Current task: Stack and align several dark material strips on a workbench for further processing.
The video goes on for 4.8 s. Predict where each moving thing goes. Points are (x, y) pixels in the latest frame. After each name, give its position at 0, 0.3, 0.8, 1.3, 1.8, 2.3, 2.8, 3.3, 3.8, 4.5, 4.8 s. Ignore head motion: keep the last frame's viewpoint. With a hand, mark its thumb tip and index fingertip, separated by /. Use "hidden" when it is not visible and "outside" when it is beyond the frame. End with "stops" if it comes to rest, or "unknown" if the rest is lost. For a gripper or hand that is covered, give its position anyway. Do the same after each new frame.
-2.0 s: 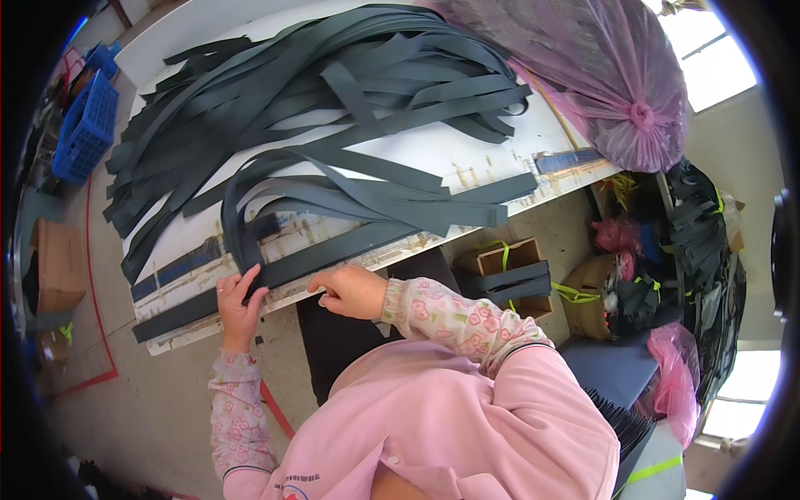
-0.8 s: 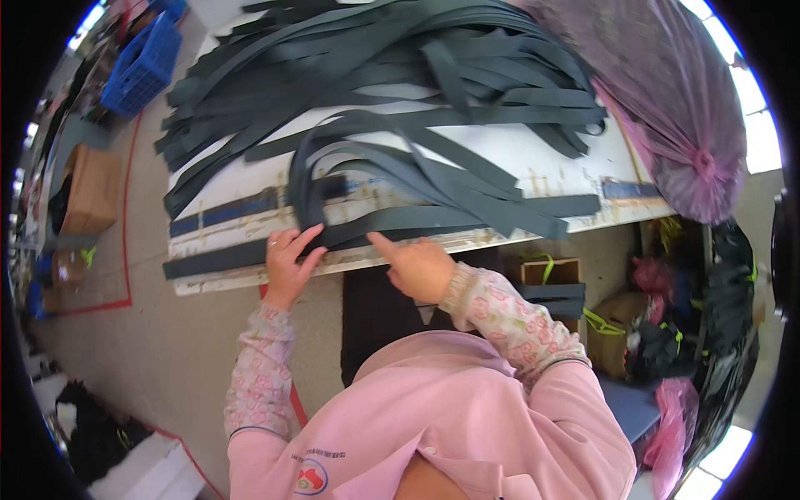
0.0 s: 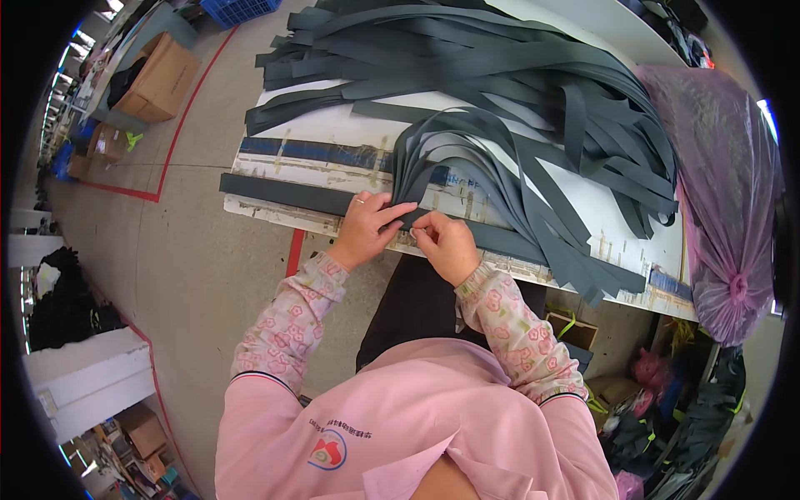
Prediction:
small white chalk piece: (414, 232) (408, 228) (505, 243) (514, 254) (509, 253) (415, 212) (408, 229) (478, 236) (515, 252) (443, 279) (423, 211)
dark gray webbing strip: hidden hidden (439, 226) (439, 226) (439, 226) (426, 176) (438, 170) hidden hidden hidden hidden
dark gray webbing strip: hidden hidden hidden hidden hidden hidden hidden (439, 225) (439, 225) (439, 225) (422, 176)
left hand: (400, 225)/(415, 205) (399, 224)/(415, 207) (397, 225)/(412, 206) (397, 234)/(407, 205) (395, 228)/(405, 205) (384, 218)/(400, 201) (399, 217)/(416, 196) (400, 221)/(419, 209) (398, 231)/(408, 207) (389, 220)/(403, 206) (383, 221)/(402, 208)
right hand: (417, 232)/(421, 227) (412, 229)/(414, 228) (506, 242)/(506, 242) (519, 255)/(520, 254) (512, 254)/(510, 250) (426, 212)/(428, 195) (412, 229)/(413, 226) (480, 237)/(480, 236) (520, 254)/(521, 253) (453, 270)/(449, 246) (430, 210)/(434, 191)

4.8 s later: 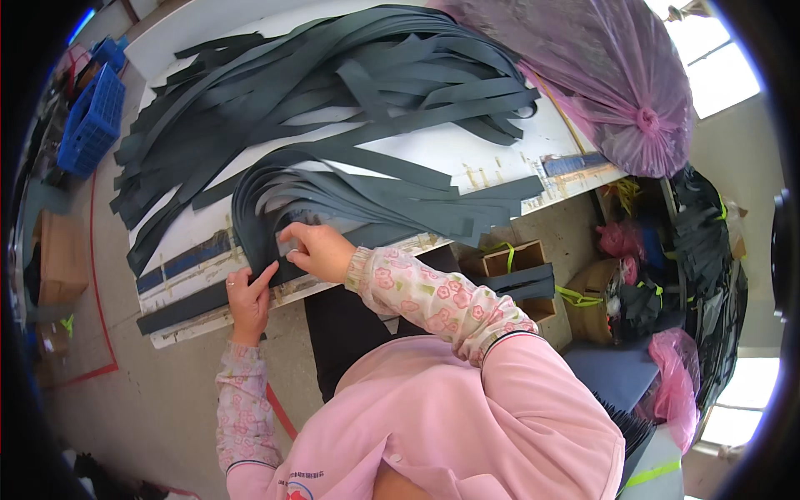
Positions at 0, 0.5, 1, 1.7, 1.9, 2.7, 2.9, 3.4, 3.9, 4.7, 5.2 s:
small white chalk piece: (291, 254) (293, 274) (312, 269) (395, 238) (393, 239) (289, 257) (297, 266) (294, 275) (396, 234) (393, 241) (312, 265)
dark gray webbing strip: hidden hidden (338, 247) (338, 247) (338, 247) (304, 217) (297, 205) hidden hidden hidden hidden
dark gray webbing strip: hidden hidden hidden hidden hidden hidden hidden hidden (332, 249) (332, 249) (319, 214)
left hand: (270, 280)/(276, 261) (282, 276)/(283, 253) (285, 276)/(286, 252) (284, 280)/(281, 255) (283, 280)/(280, 256) (270, 279)/(276, 259) (282, 275)/(285, 253) (283, 276)/(287, 255) (284, 279)/(285, 256) (287, 284)/(282, 258) (273, 275)/(277, 256)
right hand: (296, 250)/(291, 232) (296, 272)/(297, 268) (316, 264)/(316, 260) (400, 237)/(401, 235) (398, 237)/(399, 235) (293, 259)/(286, 234) (298, 267)/(300, 260) (296, 273)/(298, 268) (398, 233)/(400, 231) (399, 238)/(399, 234) (315, 276)/(302, 248)

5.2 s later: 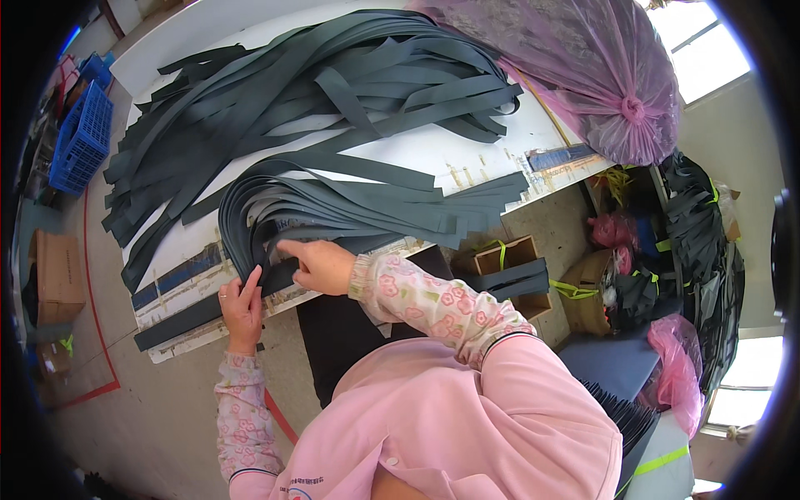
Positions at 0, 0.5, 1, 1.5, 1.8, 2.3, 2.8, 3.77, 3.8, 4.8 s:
small white chalk piece: (296, 278) (284, 281) (280, 283) (373, 241) (377, 245) (377, 243) (344, 254) (279, 277) (279, 280) (472, 174)
dark gray webbing strip: (300, 226) (277, 226) hidden hidden hidden hidden hidden hidden hidden hidden
dark gray webbing strip: hidden hidden hidden (317, 261) (317, 261) (317, 261) (314, 263) (296, 222) (296, 222) hidden
right hand: (300, 287)/(285, 261) (286, 281)/(287, 277) (282, 282)/(283, 280) (374, 238)/(375, 237) (381, 243)/(382, 240) (379, 242)/(378, 237) (346, 292)/(324, 274) (280, 278)/(272, 262) (279, 280)/(272, 266) (467, 178)/(466, 175)

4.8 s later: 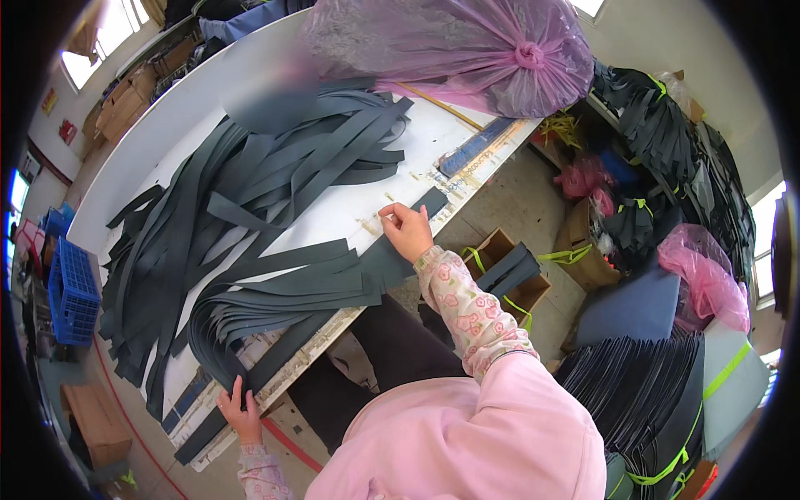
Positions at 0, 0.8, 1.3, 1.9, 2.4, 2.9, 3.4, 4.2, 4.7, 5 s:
small white chalk piece: (385, 216) (379, 212) (306, 299) (266, 382) (267, 379) (297, 343) (326, 319) (325, 323) (301, 346) (288, 360)
dark gray webbing strip: (300, 334) (300, 334) (300, 334) (300, 334) (300, 334) (300, 334) (300, 334) (300, 334) (300, 334) (264, 330)
left hand: (248, 395)/(239, 379) (242, 398)/(231, 382) (247, 402)/(236, 386) (258, 389)/(248, 370) (256, 385)/(248, 367) (258, 387)/(249, 368) (264, 390)/(246, 372) (262, 391)/(245, 372) (253, 393)/(244, 377) (251, 392)/(245, 376)
right hand: (383, 222)/(380, 220) (381, 218)/(378, 215) (310, 303)/(307, 291) (266, 381)/(265, 376) (266, 377)/(265, 372) (296, 339)/(296, 338) (327, 316)/(328, 312) (325, 317)/(325, 316) (298, 394)/(281, 383) (272, 375)/(244, 354)

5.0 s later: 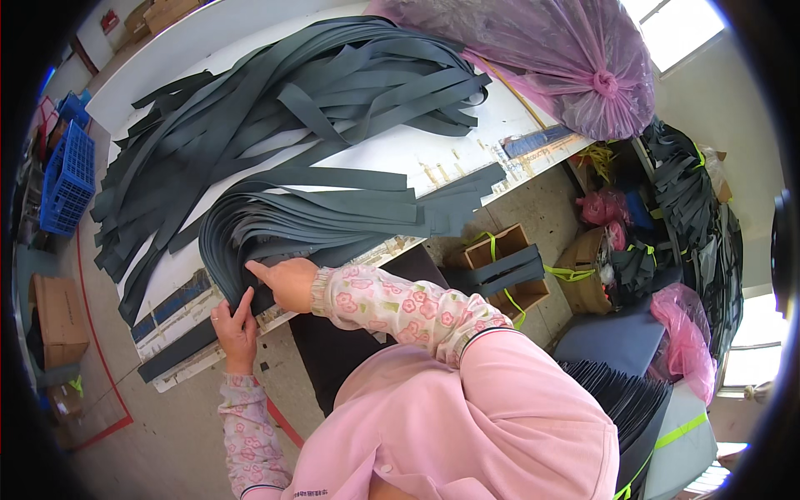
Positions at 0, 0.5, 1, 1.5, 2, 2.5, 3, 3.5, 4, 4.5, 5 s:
small white chalk piece: (304, 284) (273, 302) (268, 303) (352, 249) (357, 252) (356, 254) (329, 296) (298, 300) (270, 303) (269, 303) (364, 245)
dark gray webbing strip: (281, 247) (262, 253) hidden hidden hidden hidden hidden hidden hidden hidden hidden
dark gray webbing strip: hidden hidden hidden (312, 269) (312, 269) (312, 269) (312, 269) (288, 266) (264, 257) hidden hidden
left hand: (247, 312)/(248, 292) (259, 308)/(257, 285) (259, 308)/(259, 285) (261, 311)/(257, 288) (264, 312)/(255, 290) (262, 312)/(254, 290) (260, 311)/(254, 289) (249, 313)/(250, 293) (259, 309)/(258, 287) stops
right hand: (280, 298)/(255, 267) (274, 300)/(273, 296) (271, 301)/(269, 297) (352, 248)/(352, 245) (362, 250)/(362, 247) (359, 250)/(360, 249) (333, 291)/(327, 287) (285, 315)/(260, 280) (271, 304)/(270, 298) (272, 302)/(271, 298) (364, 242)/(365, 240)

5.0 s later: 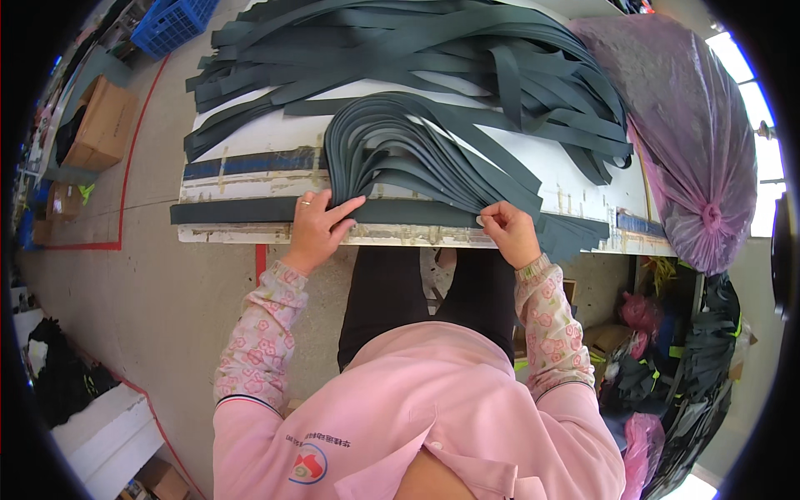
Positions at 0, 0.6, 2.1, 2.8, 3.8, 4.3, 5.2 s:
small white chalk piece: (480, 221) (470, 224) (362, 222) (473, 223) (417, 253) (368, 216) (413, 220)
dark gray webbing strip: hidden hidden hidden (398, 211) (398, 211) (392, 175) (391, 174)
right hand: (482, 219)/(482, 218) (475, 224)/(477, 223) (364, 221)/(366, 216) (475, 220)/(475, 219) (425, 244)/(419, 236) (372, 215)/(371, 211) (417, 220)/(414, 216)

